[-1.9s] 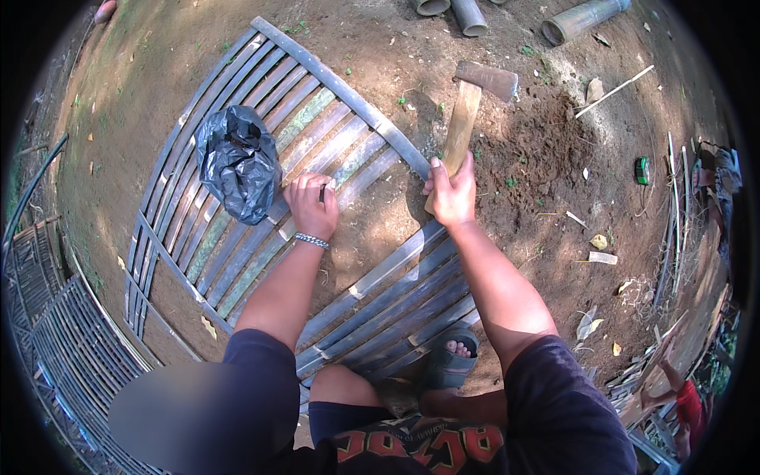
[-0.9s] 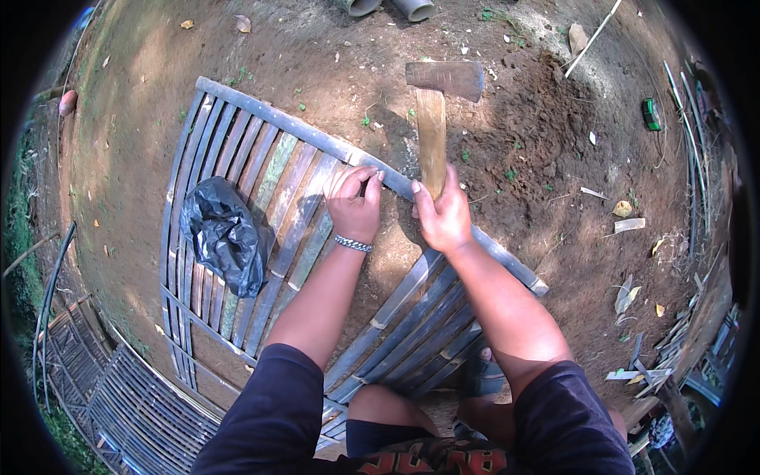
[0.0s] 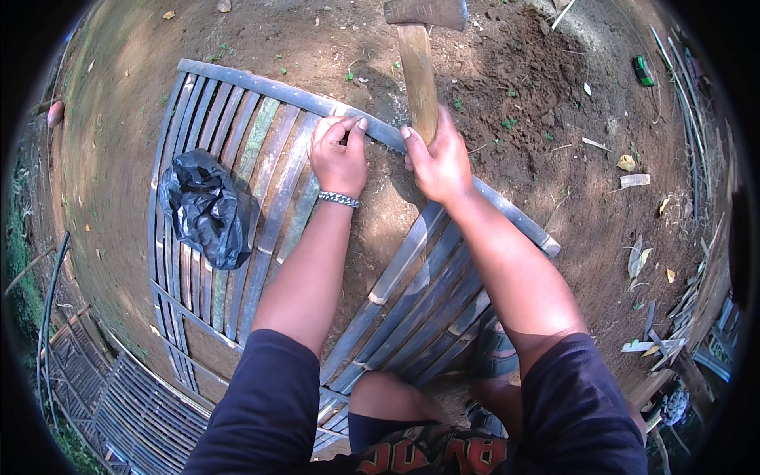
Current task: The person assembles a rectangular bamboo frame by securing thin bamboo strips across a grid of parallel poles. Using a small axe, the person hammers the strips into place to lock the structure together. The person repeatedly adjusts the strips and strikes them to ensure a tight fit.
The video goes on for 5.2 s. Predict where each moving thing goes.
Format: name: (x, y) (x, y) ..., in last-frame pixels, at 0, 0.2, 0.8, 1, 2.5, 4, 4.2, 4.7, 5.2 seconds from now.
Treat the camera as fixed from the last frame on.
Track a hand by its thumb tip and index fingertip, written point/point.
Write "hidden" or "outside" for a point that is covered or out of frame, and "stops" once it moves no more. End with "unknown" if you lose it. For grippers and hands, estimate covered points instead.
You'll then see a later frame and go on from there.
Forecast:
small wooden-handled axe: (417, 62) (416, 67) (413, 68) (415, 67) (410, 61) (409, 133) (421, 123) (411, 133) (409, 137)
left hand: (361, 122)/(357, 121) (359, 121)/(354, 120) (323, 124)/(325, 124) (321, 125)/(324, 124) (364, 124)/(361, 120) (375, 126)/(372, 126) stops
right hand: (405, 133)/(422, 106) (405, 131)/(421, 105) (402, 131)/(418, 105) (403, 131)/(420, 104) (404, 134)/(420, 106) (448, 196)/(445, 155) (448, 193)/(447, 152) (447, 198)/(445, 159) (446, 200)/(441, 161)

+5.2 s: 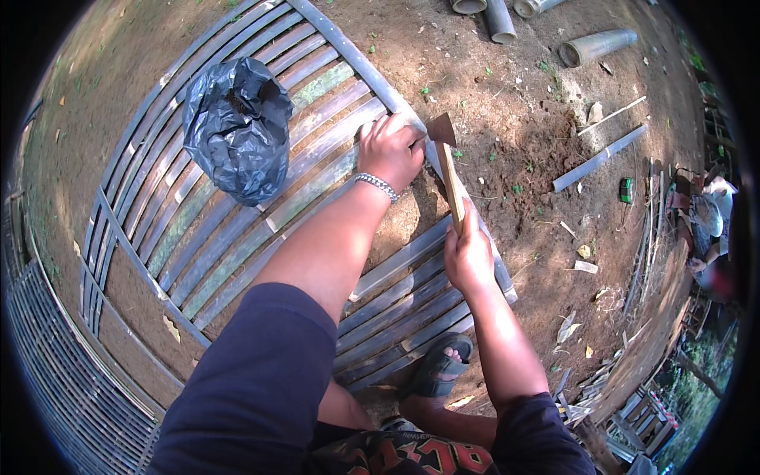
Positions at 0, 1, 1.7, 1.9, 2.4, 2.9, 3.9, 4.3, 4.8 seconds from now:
small wooden-handled axe: (448, 164) (509, 151) (539, 178) (543, 175) (469, 162) (471, 141) (468, 140) (476, 133) (511, 133)
left hand: (420, 143)/(417, 139) (432, 140)/(433, 124) (491, 173)/(495, 150) (490, 176)/(497, 153) (497, 186)/(497, 154) (498, 182)/(495, 150) (494, 184)/(496, 150) (497, 183)/(495, 152) (499, 189)/(499, 155)
right hand: (453, 227)/(464, 195) (471, 188)/(483, 175) (510, 231)/(515, 218) (519, 237)/(521, 219) (497, 216)/(498, 187) (503, 183)/(500, 159) (503, 174)/(501, 149) (507, 171)/(505, 149) (515, 169)/(512, 145)

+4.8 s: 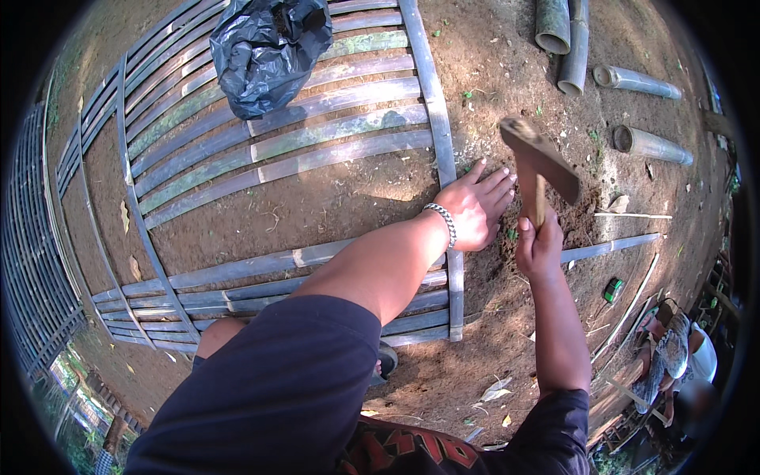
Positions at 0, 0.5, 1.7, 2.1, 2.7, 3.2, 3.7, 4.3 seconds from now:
small wooden-handled axe: (532, 178) (497, 158) (493, 158) (529, 170) (566, 210) (487, 367) stops
thin bamboo strip: (607, 247) (607, 247) (607, 247) (607, 247) (607, 247) (607, 247) (616, 252) (611, 269)
left hand: (494, 226)/(509, 194) (493, 227)/(504, 199) (491, 229)/(499, 203) (492, 228)/(503, 200) (491, 223)/(502, 194) (349, 326)/(353, 325) (190, 334)/(184, 319) (192, 324)/(190, 312)
right hand: (519, 214)/(528, 190) (512, 209)/(518, 188) (519, 204)/(524, 183) (520, 201)/(526, 181) (533, 257)/(538, 246) (452, 377)/(472, 380) (550, 240)/(567, 248) (551, 270)/(545, 269)

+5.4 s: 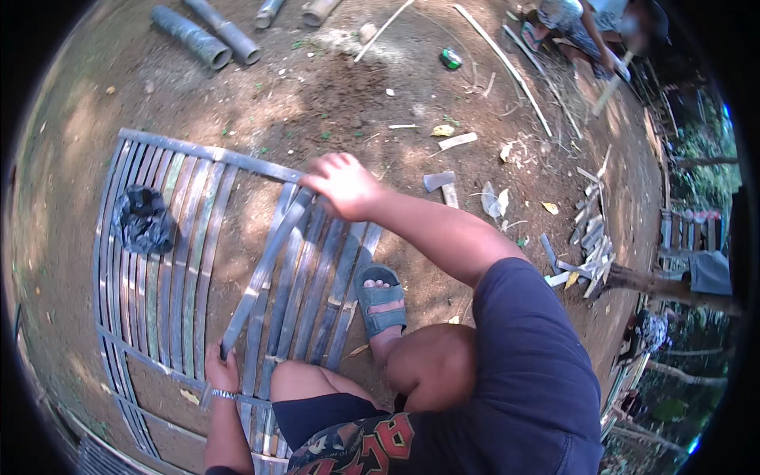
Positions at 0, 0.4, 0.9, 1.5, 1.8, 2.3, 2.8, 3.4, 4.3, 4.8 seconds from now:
thin bamboo strip: (260, 271) (234, 251) (227, 263) (226, 269) (226, 270) (226, 282) (230, 271) (190, 251) (286, 239) (244, 269)
left hand: (232, 351)/(223, 337) (222, 319)/(211, 306) (225, 324)/(212, 313) (227, 326)/(214, 317) (227, 327)/(215, 317) (231, 333)/(217, 323) (230, 353)/(219, 346) (231, 250)/(232, 232) (256, 299)/(247, 284) (243, 310)/(230, 305)
right hand: (331, 202)/(313, 179) (413, 245)/(401, 217) (421, 247)/(414, 221) (424, 252)/(415, 228) (421, 251)/(413, 228) (417, 246)/(407, 223) (380, 259)/(374, 236) (277, 274)/(259, 232) (343, 202)/(328, 190) (286, 196)/(267, 192)

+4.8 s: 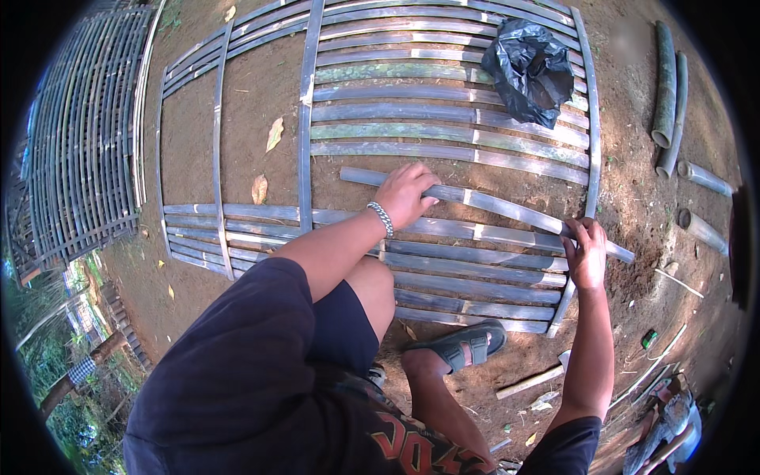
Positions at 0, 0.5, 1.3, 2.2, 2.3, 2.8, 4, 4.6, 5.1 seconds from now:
thin bamboo strip: (489, 203) (456, 183) (462, 178) (460, 177) (460, 178) (455, 177) (479, 174) (451, 178) (451, 178)
left hand: (434, 202)/(436, 182) (386, 183)/(384, 166) (362, 179)/(361, 163) (373, 180)/(371, 164) (377, 181)/(375, 165) (376, 181)/(376, 165) (372, 177)/(370, 156) (324, 181)/(301, 171) (304, 171)/(293, 167)
right hand: (566, 241)/(570, 221) (524, 208)/(525, 188) (494, 194)/(494, 174) (504, 193)/(504, 177) (513, 194)/(516, 177) (551, 204)/(553, 187) (522, 262)/(541, 244) (507, 270)/(524, 250) (586, 205)/(597, 202)

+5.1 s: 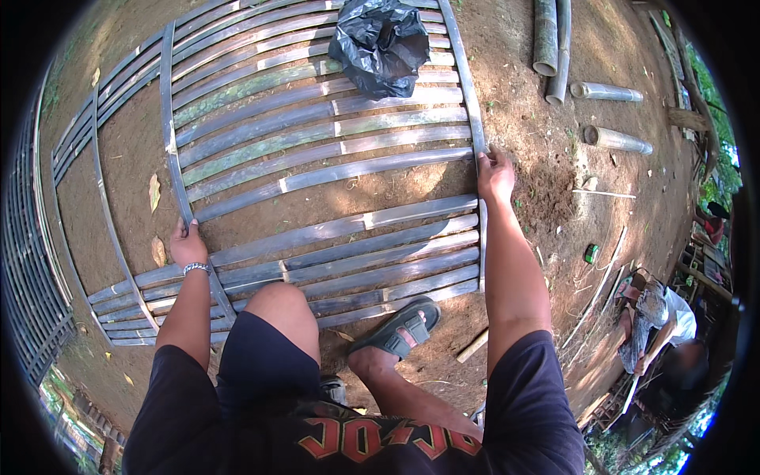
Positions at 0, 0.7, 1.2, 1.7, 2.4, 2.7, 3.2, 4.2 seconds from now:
black plastic bag: (380, 46) (380, 46) (380, 46) (384, 43) (419, 37) (425, 39) (420, 33) (367, 44)
left hand: (194, 220)/(183, 219) (195, 223)/(184, 219) (186, 233)/(170, 236) (191, 233)/(175, 229) (191, 233)/(177, 230) (191, 231)/(177, 229) (191, 226)/(178, 225) (196, 226)/(191, 223)
right hand: (478, 156)/(490, 149) (476, 153)/(488, 147) (479, 179)/(497, 172) (423, 63)/(424, 54) (408, 39)/(420, 36) (408, 37)/(420, 29) (415, 30)/(424, 27) (203, 217)/(205, 222)

